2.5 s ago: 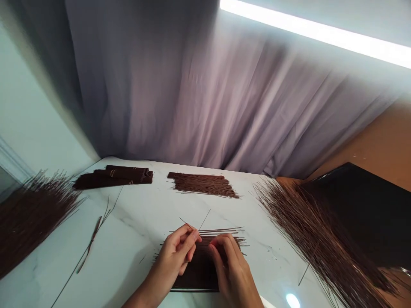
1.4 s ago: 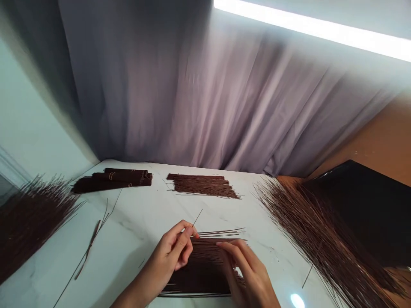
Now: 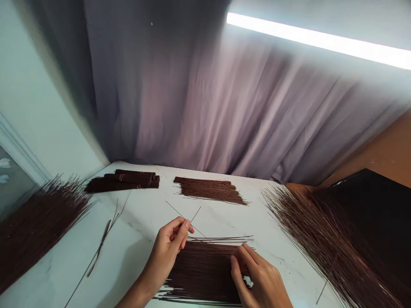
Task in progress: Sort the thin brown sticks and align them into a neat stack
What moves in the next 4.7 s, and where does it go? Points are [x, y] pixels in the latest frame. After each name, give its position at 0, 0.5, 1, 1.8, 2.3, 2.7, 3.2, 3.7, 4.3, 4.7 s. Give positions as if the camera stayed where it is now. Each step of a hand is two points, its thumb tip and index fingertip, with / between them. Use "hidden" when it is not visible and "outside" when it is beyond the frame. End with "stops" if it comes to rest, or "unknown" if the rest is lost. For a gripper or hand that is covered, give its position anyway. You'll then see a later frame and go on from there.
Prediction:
thin brown sticks twisted together: [190, 224] [192, 228] [195, 230] [203, 239] [202, 242] [201, 238] [205, 241] [207, 250] [204, 248] [207, 246]
left hand: [192, 220]/[193, 235] [195, 224]/[195, 241] [199, 226]/[198, 243] [205, 239]/[205, 259] [209, 242]/[208, 263] [207, 240]/[204, 260] [210, 244]/[206, 265] [213, 246]/[209, 258] [213, 249]/[207, 260] [214, 250]/[207, 260]
right hand: [233, 260]/[237, 272] [224, 263]/[218, 263] [225, 263]/[221, 269] [223, 255]/[222, 266] [222, 278]/[218, 288] [230, 263]/[223, 269] [232, 268]/[226, 276] [230, 276]/[232, 289] [242, 233]/[238, 237] [211, 233]/[208, 228]

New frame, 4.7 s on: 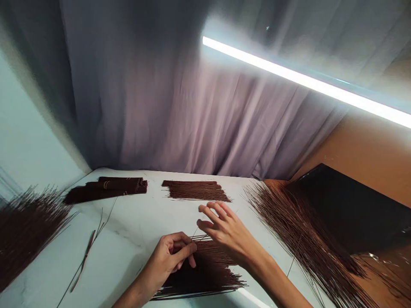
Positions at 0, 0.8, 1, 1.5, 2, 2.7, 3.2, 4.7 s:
thin twig sample with a thick wrapped end: [86, 254] [86, 254] [86, 254] [84, 254] [121, 255] [182, 257] stops
thin brown sticks twisted together: [194, 242] [189, 235] [185, 239] [194, 256] [190, 259] stops
left hand: [200, 244]/[194, 255] [192, 231]/[190, 238] [189, 230]/[190, 236] [106, 241]/[102, 241] unknown
right hand: [198, 230]/[195, 226] [207, 244]/[205, 251] [182, 271]/[180, 272] [190, 262]/[193, 272] [187, 267]/[191, 278] [187, 277]/[188, 286] stops

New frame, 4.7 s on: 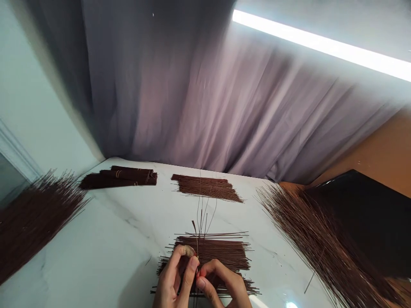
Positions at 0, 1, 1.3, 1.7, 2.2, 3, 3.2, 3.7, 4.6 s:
thin twig sample with a thick wrapped end: [198, 256] [198, 257] [198, 257] [198, 257] [132, 228] [88, 237] stops
thin brown sticks twisted together: [202, 258] [202, 258] [202, 259] [202, 259] [219, 244] hidden hidden hidden hidden
left hand: [196, 255]/[197, 267] [196, 257]/[198, 267] [196, 257]/[198, 267] [195, 257]/[198, 267] [143, 218]/[136, 221] [216, 246]/[219, 251] [215, 244]/[216, 252] [212, 243]/[216, 252] [211, 227]/[213, 235]
right hand: [197, 276]/[198, 284] [198, 276]/[200, 284] [198, 276]/[199, 284] [198, 275]/[199, 283] [217, 251]/[216, 258] [315, 226]/[312, 223] [275, 222]/[269, 218] [220, 194]/[220, 186] [246, 229]/[239, 230]

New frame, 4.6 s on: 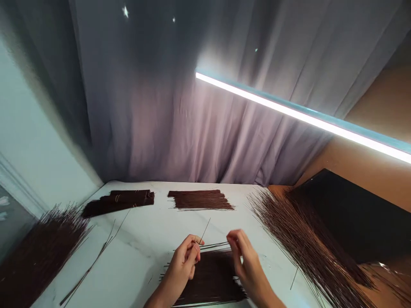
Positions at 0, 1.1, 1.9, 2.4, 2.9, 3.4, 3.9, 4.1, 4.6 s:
thin brown sticks twisted together: [199, 242] [194, 239] [197, 242] [201, 253] [203, 252] [202, 252] [201, 252] [203, 255] [202, 251]
left hand: [201, 241]/[205, 248] [196, 237]/[197, 250] [197, 240]/[199, 254] [203, 248]/[204, 267] [206, 250]/[206, 268] [203, 248]/[202, 266] [203, 245]/[204, 262] [206, 248]/[208, 268] [205, 249]/[202, 258]
right hand: [233, 238]/[228, 240] [217, 262]/[212, 264] [215, 264]/[212, 269] [217, 259]/[219, 272] [215, 277]/[215, 290] [219, 272]/[218, 283] [218, 273]/[218, 284] [223, 261]/[224, 270] [232, 248]/[230, 254]

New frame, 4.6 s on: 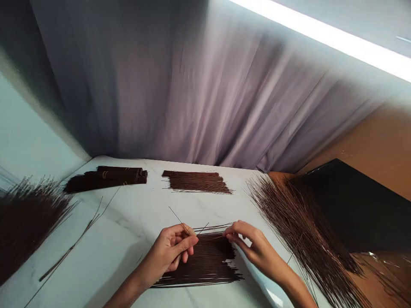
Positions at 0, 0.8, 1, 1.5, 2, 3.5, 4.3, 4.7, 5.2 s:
left hand: [200, 235]/[195, 243] [199, 239]/[195, 243] [197, 234]/[194, 240] [195, 231]/[192, 239] [201, 237]/[198, 246] [186, 236]/[193, 243] [185, 229]/[194, 230] [185, 221]/[187, 229] [185, 217]/[189, 224]
right hand: [229, 234]/[226, 239] [194, 219]/[184, 213] [206, 215]/[203, 214] [229, 226]/[226, 217] [215, 230]/[208, 232] [230, 209]/[227, 201] [210, 187]/[210, 181] [227, 208]/[223, 206] [206, 232]/[198, 225]

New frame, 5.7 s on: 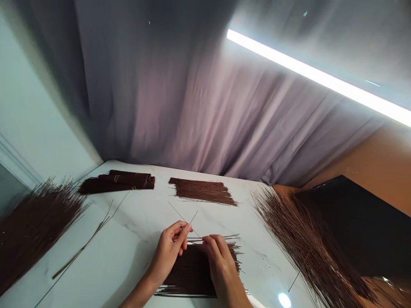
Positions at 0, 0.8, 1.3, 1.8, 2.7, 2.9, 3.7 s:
thin brown sticks twisted together: [190, 225] [211, 262] [199, 235] [202, 250] [201, 243] [203, 250] [201, 244]
left hand: [193, 224]/[194, 234] [214, 263]/[210, 279] [204, 237]/[202, 251] [204, 251]/[200, 268] [205, 241]/[203, 255] [207, 246]/[207, 264] [206, 244]/[201, 254]
right hand: [209, 248]/[200, 240] [218, 238]/[218, 249] [217, 269]/[207, 264] [211, 243]/[207, 252] [222, 264]/[217, 273] [223, 262]/[221, 270] [232, 228]/[222, 222]

